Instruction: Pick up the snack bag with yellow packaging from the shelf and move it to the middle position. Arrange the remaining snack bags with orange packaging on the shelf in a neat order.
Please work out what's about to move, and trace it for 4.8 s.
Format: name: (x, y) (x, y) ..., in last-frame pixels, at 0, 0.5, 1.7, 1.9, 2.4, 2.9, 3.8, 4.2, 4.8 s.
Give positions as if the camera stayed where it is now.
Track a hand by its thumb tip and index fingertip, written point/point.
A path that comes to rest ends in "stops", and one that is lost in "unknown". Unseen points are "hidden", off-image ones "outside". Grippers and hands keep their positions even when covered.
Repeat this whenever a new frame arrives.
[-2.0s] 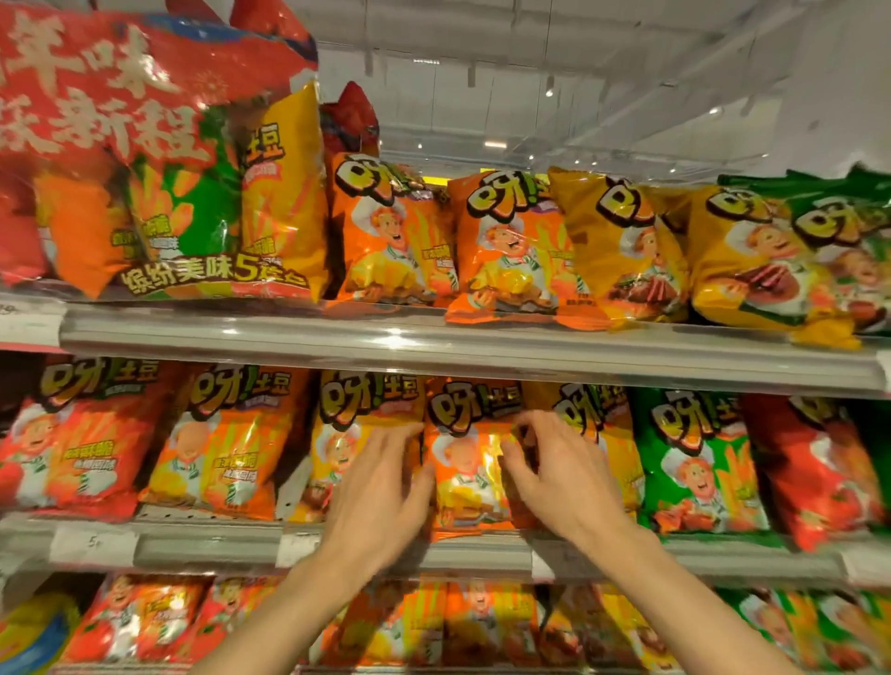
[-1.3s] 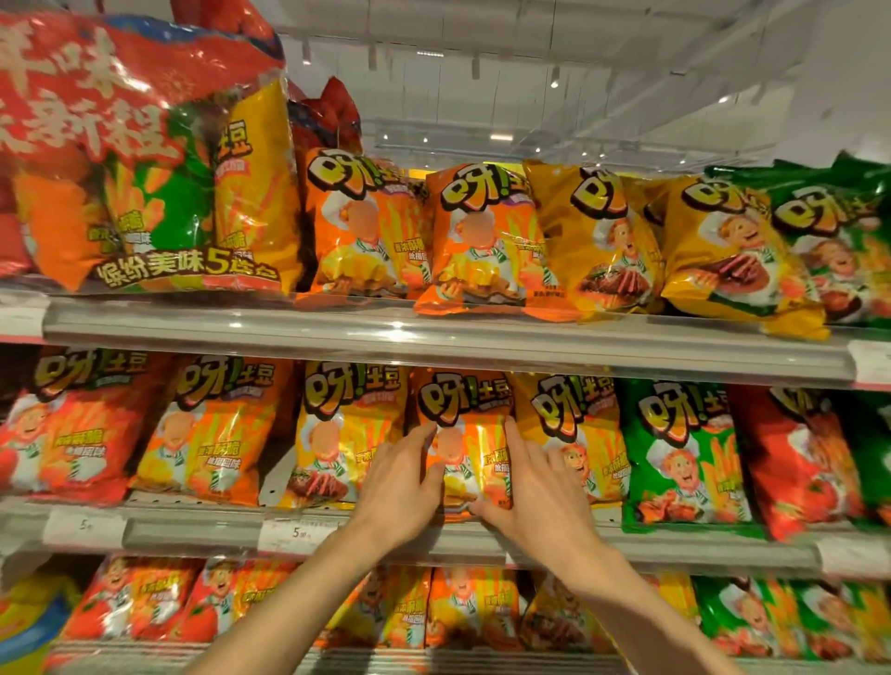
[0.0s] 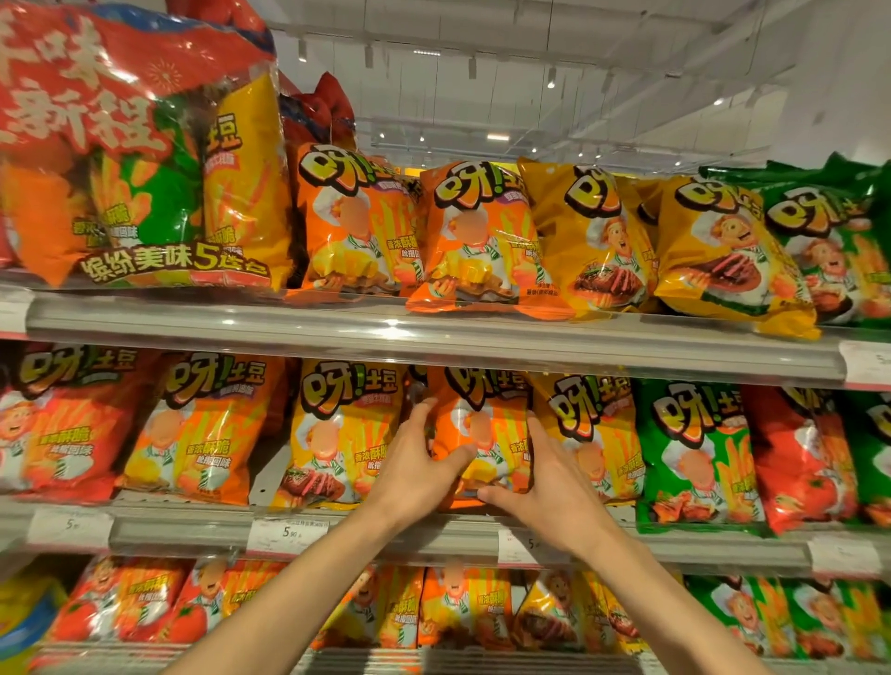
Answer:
orange snack bag: (477, 434) (395, 440) (314, 438) (343, 431) (347, 429) (359, 433) (372, 426) stops
yellow snack bag: (341, 434) (341, 434) (421, 435) (452, 437) (454, 436) (466, 440) stops
left hand: (475, 441)/(438, 390) (373, 428)/(348, 399) (271, 427)/(256, 401) (308, 418)/(287, 393) (316, 421)/(300, 401) (333, 422)/(333, 439) (328, 449)/(325, 402) (529, 477)/(528, 428) (865, 469)/(825, 413)
right hand: (472, 489)/(522, 413) (393, 486)/(442, 400) (436, 426)/(483, 410) (467, 431)/(513, 414) (470, 431)/(513, 419) (480, 442)/(525, 421) (461, 453)/(498, 399) (659, 484)/(717, 442) (876, 461)/(883, 443)

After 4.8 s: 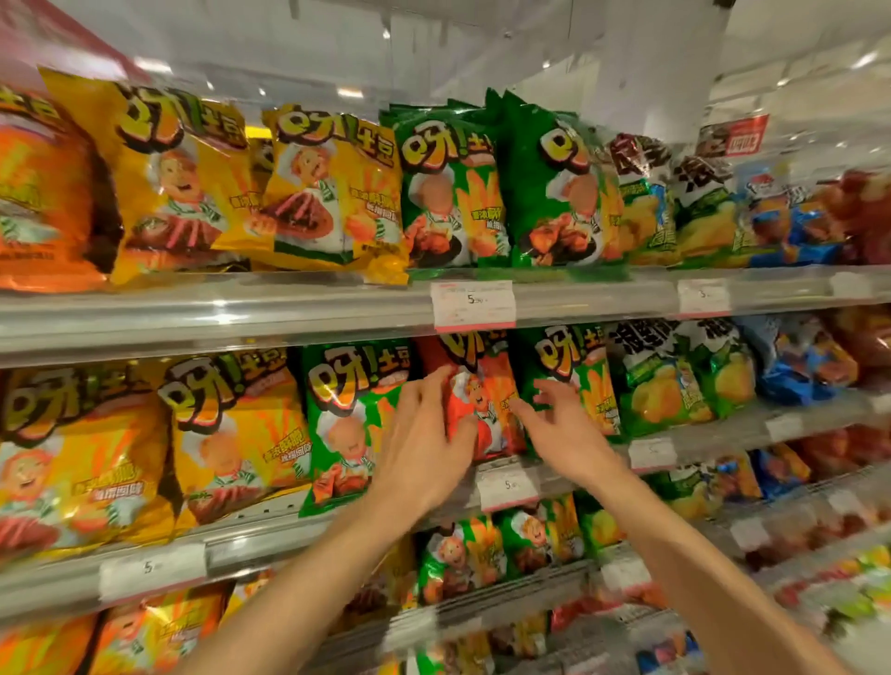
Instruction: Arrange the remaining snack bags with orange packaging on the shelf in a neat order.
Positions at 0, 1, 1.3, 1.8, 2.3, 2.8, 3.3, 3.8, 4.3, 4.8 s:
red tomato snack bag: (480, 397) (483, 404) (481, 418) (415, 466) outside outside outside outside outside outside
left hand: (475, 409)/(452, 358) (485, 398)/(459, 347) (470, 421)/(450, 363) (361, 502)/(359, 428) outside outside outside outside outside unknown
right hand: (511, 395)/(534, 375) (515, 384)/(529, 370) (516, 408)/(530, 393) (430, 492)/(469, 451) outside/(3, 562) outside outside outside outside outside

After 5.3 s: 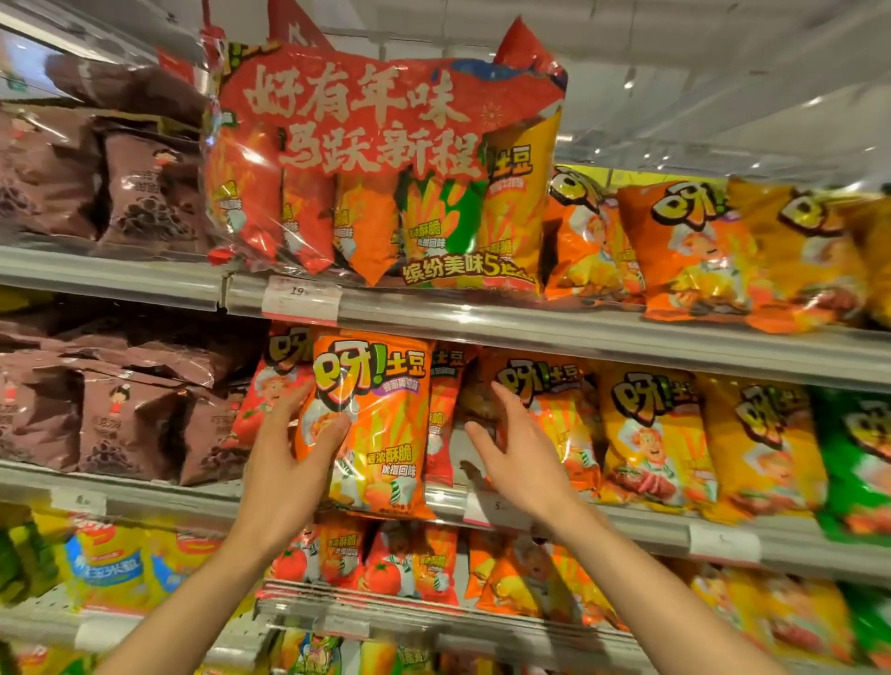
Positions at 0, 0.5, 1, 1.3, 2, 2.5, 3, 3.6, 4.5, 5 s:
yellow snack bag: (654, 438) (654, 438) (654, 438) (655, 440) (646, 435) (653, 449) (822, 486) (890, 490) (866, 491) outside
orange snack bag: (370, 425) (493, 436) (477, 434) (520, 431) (523, 432) (527, 443) (628, 452) (639, 433) (648, 437) (648, 437)
left hand: (347, 413)/(315, 376) (491, 429)/(460, 393) (491, 426)/(455, 394) (537, 417)/(494, 387) (532, 424)/(492, 389) (535, 448)/(493, 410) (638, 449)/(596, 414) (648, 427)/(601, 402) (821, 473)/(791, 455) outside/(840, 454)
right hand: (469, 420)/(496, 378) (610, 481)/(628, 417) (565, 465)/(567, 416) (654, 432)/(694, 406) (629, 443)/(686, 406) (635, 465)/(700, 396) (787, 505)/(880, 444) (874, 513)/outside outside outside

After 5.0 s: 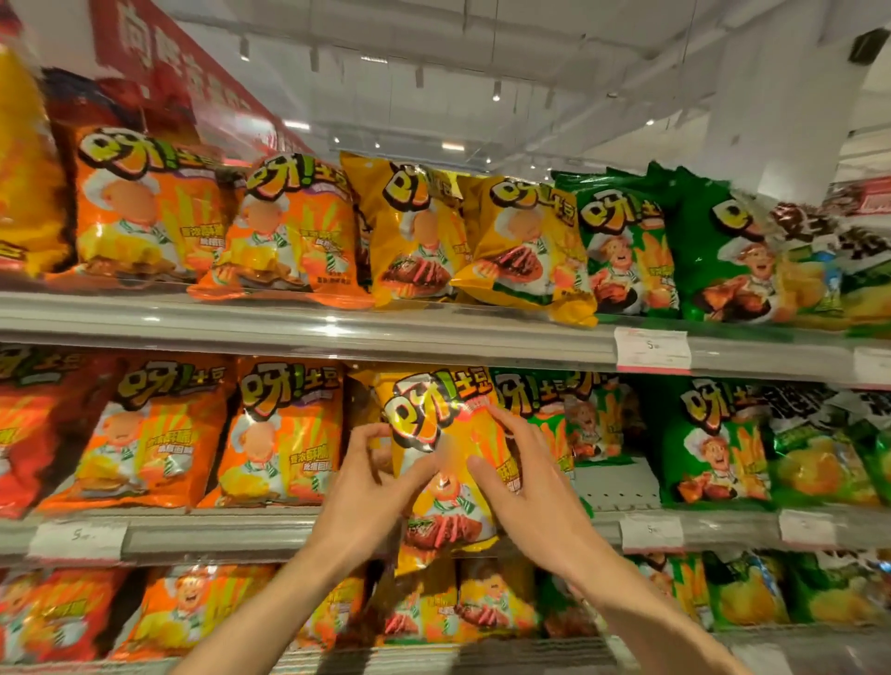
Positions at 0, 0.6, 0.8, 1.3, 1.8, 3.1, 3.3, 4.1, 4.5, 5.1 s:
yellow snack bag: (445, 462) (502, 453) (498, 458) (549, 460) (544, 435) (544, 428) (544, 428) hidden hidden hidden
green snack bag: (540, 425) (535, 430) (534, 435) (632, 438) (636, 442) (639, 441) (639, 441) hidden hidden hidden
left hand: (443, 452)/(397, 428) (491, 444)/(436, 415) (493, 453)/(432, 422) (543, 451)/(488, 422) (551, 410)/(498, 394) (392, 657)/(373, 564) outside/(221, 624) outside outside outside
right hand: (471, 456)/(484, 400) (538, 420)/(559, 408) (537, 420)/(560, 407) (655, 421)/(679, 411) (655, 423)/(682, 401) (496, 633)/(542, 559) outside/(436, 629) (17, 510)/(79, 458) outside outside

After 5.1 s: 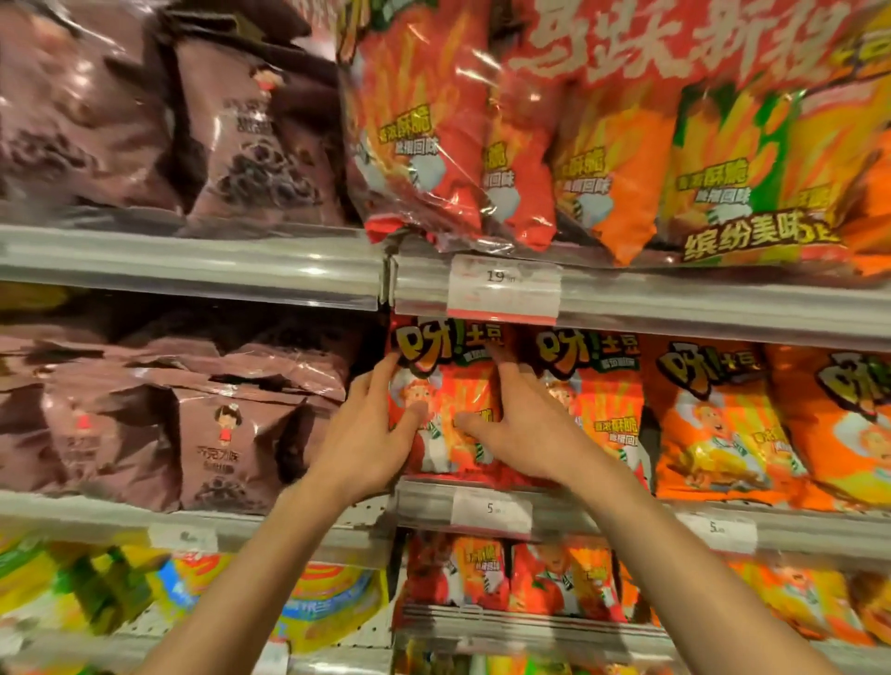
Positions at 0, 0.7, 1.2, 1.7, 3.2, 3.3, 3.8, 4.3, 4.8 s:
left hand: (424, 397)/(400, 345) (423, 396)/(421, 342) (429, 400)/(422, 353) (578, 399)/(579, 355) (599, 405)/(554, 323) (555, 392)/(538, 333) (477, 397)/(469, 359) (484, 398)/(476, 357) (539, 398)/(525, 366)
right hand: (451, 413)/(486, 348) (454, 425)/(468, 349) (498, 404)/(513, 338) (622, 420)/(638, 345) (632, 445)/(654, 332) (624, 442)/(647, 332) (555, 401)/(560, 369) (545, 397)/(544, 359) (640, 367)/(651, 351)

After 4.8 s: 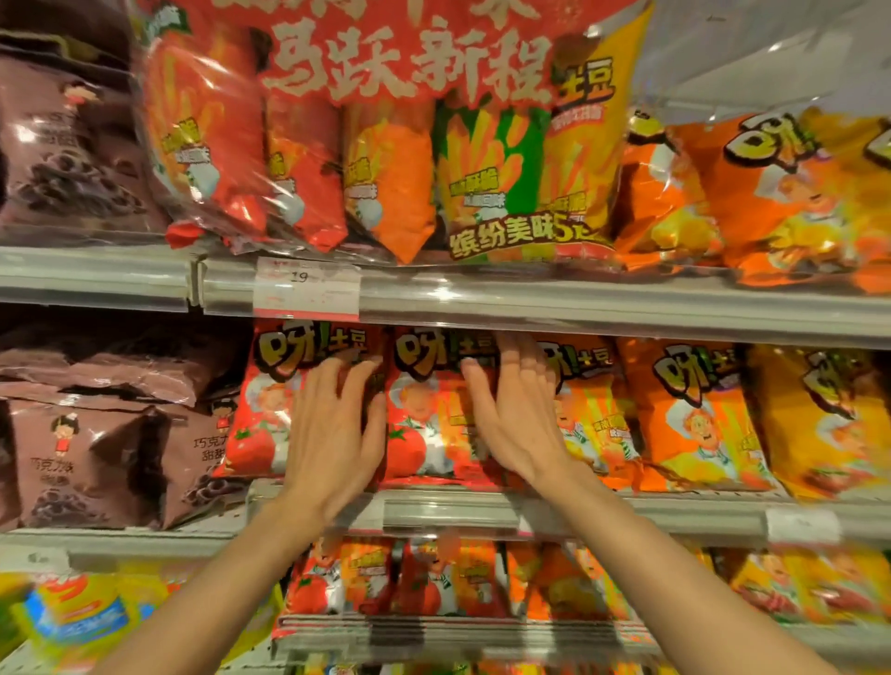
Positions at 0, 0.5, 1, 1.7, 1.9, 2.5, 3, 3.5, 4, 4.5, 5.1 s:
orange snack bag: (585, 415) (568, 417) (581, 419) (583, 419) (565, 417) stops
orange snack bag: (699, 418) (699, 418) (699, 418) (699, 418) (699, 418) (699, 418) (699, 418) (699, 418) (685, 420) (678, 421) (686, 420)
left hand: (380, 395)/(372, 366) (560, 414)/(539, 370) (582, 422)/(550, 364) (578, 417)/(552, 346) (566, 410)/(532, 334) (515, 388)/(504, 349) (477, 415)/(463, 380) (476, 412)/(461, 377) (633, 408)/(620, 381) (731, 409)/(684, 348) (743, 409)/(677, 338)
right hand: (472, 362)/(499, 349) (591, 419)/(602, 366) (610, 432)/(617, 372) (626, 439)/(628, 374) (604, 433)/(604, 349) (595, 433)/(610, 360) (533, 419)/(546, 383) (532, 409)/(543, 380) (689, 383)/(717, 374) (783, 406)/(782, 388) (758, 415)/(757, 345)

